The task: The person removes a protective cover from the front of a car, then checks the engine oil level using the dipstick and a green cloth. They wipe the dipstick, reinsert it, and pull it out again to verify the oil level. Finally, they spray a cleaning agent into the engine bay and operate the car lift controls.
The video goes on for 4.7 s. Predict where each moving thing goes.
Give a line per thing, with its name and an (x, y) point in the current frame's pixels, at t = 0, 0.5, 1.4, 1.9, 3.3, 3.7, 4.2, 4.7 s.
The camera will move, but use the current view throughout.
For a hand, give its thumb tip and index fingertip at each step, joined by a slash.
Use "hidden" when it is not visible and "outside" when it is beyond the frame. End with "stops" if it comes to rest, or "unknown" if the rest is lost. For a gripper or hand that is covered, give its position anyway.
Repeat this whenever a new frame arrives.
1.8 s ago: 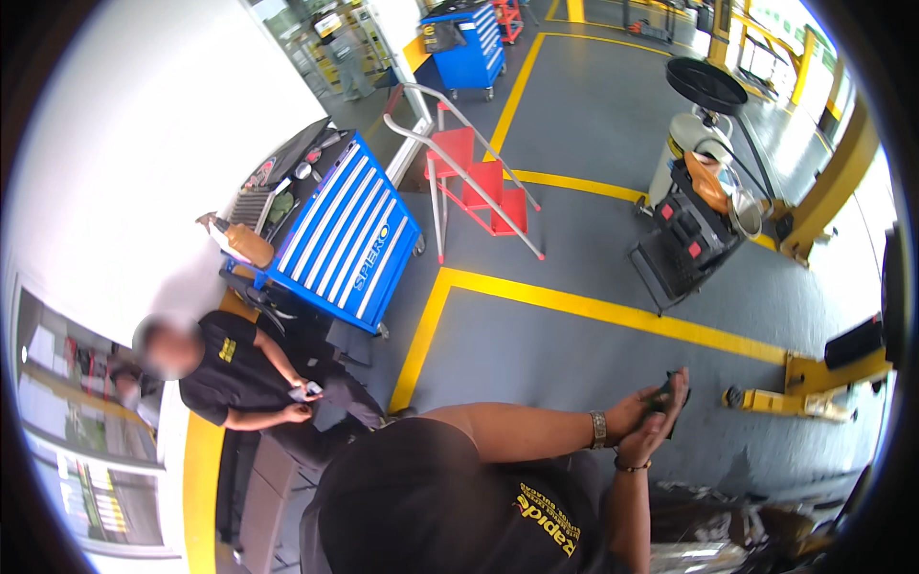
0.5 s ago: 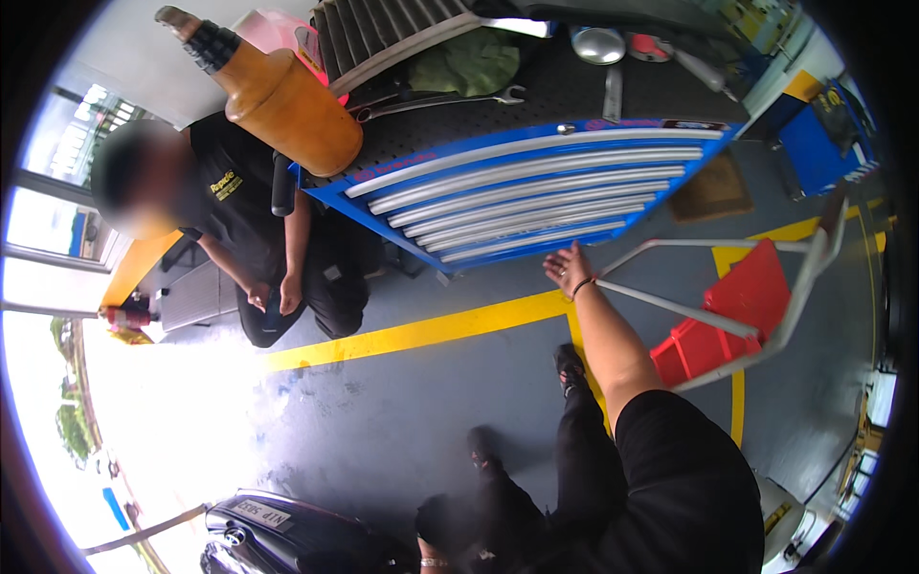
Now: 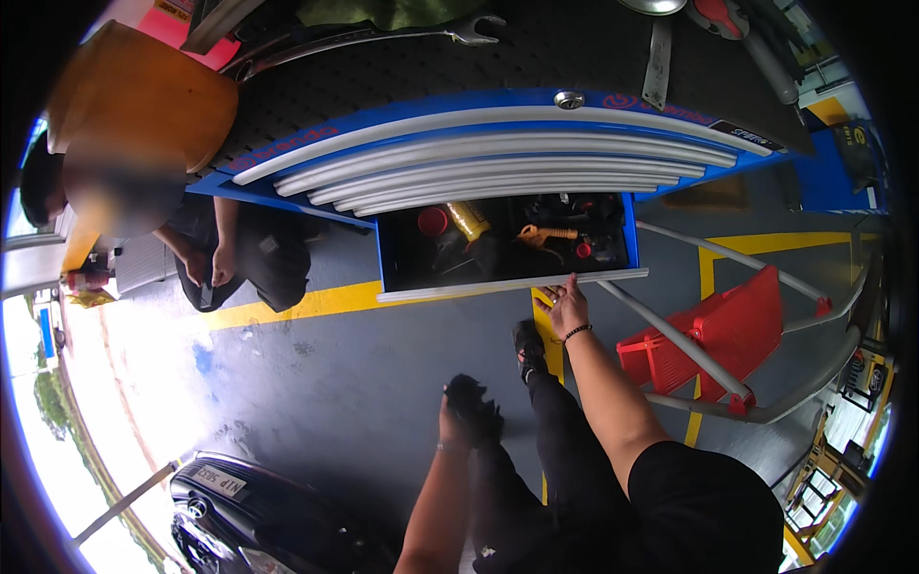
green cloth: (467, 400) (489, 347) outside hidden hidden outside outside outside
orange air blow gun: (543, 234) (539, 267) (438, 479) outside hidden outside outside outside
left hand: (449, 386)/(471, 380) (462, 319)/(470, 318) outside outside outside outside unknown
right hand: (574, 273)/(551, 277) (555, 264)/(554, 251) (458, 497)/(446, 487) outside unknown

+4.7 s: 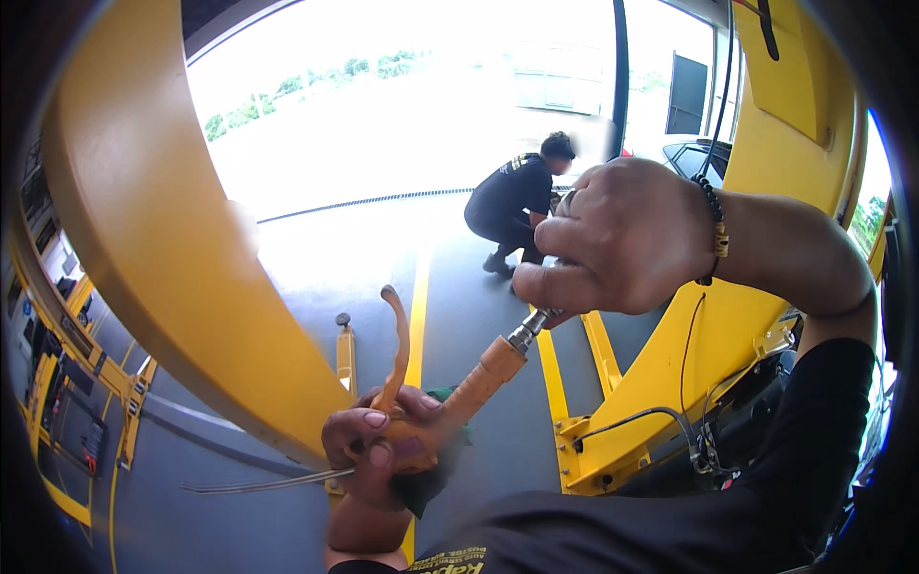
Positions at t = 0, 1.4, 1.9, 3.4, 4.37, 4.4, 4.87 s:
green cloth: (431, 471) (539, 197) (559, 192) (587, 210) stops
orange air blow gun: (424, 429) (507, 224) (547, 217) (591, 211) (596, 210) stops
blue air hose: (619, 93) (560, 57) (599, 53) (638, 87) (645, 100) (650, 101) (654, 103)
left hand: (378, 452)/(374, 417) (490, 186)/(515, 172) (518, 186)/(531, 170) (570, 198)/(577, 180) stops
right hand: (552, 302)/(545, 272) (769, 125)/(779, 119) (775, 139)/(783, 134) (774, 134)/(779, 126) stops

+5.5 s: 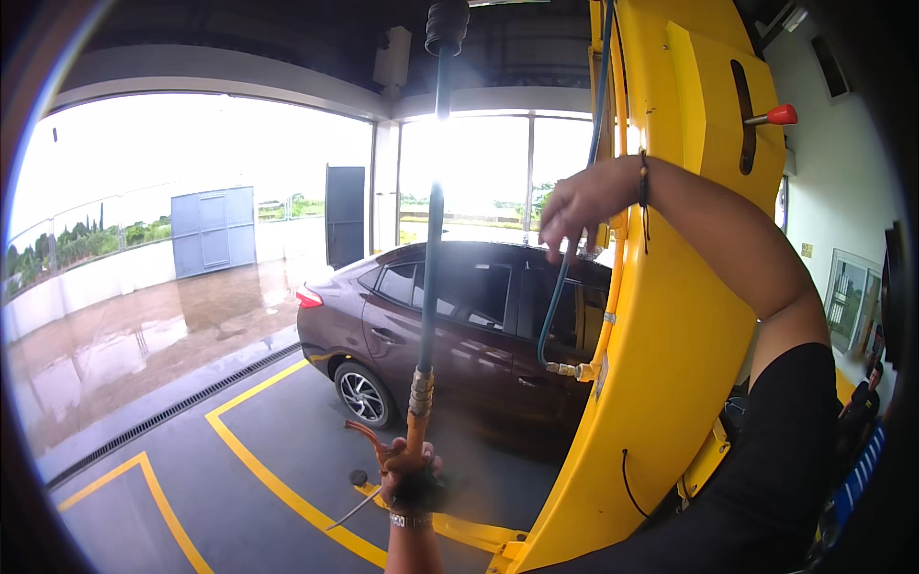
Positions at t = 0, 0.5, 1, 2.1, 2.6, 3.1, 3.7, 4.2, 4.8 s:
green cloth: (419, 491) hidden hidden hidden outside outside (438, 530) (474, 436) hidden
orange air blow gun: (411, 449) hidden hidden outside stops
blue air hose: (432, 258) (409, 195) (373, 247) (556, 324) (498, 484) (458, 488) (559, 482) (496, 347) (548, 426)
left hand: (387, 479)/(385, 443) (466, 536)/(473, 528) (412, 402)/(415, 393) (493, 440)/(481, 421) outside (466, 547)/(437, 535) outside (507, 440)/(437, 374) outside
right hand: (553, 216)/(545, 213) (438, 12)/(419, 38) (369, 447)/(368, 447) outside unknown

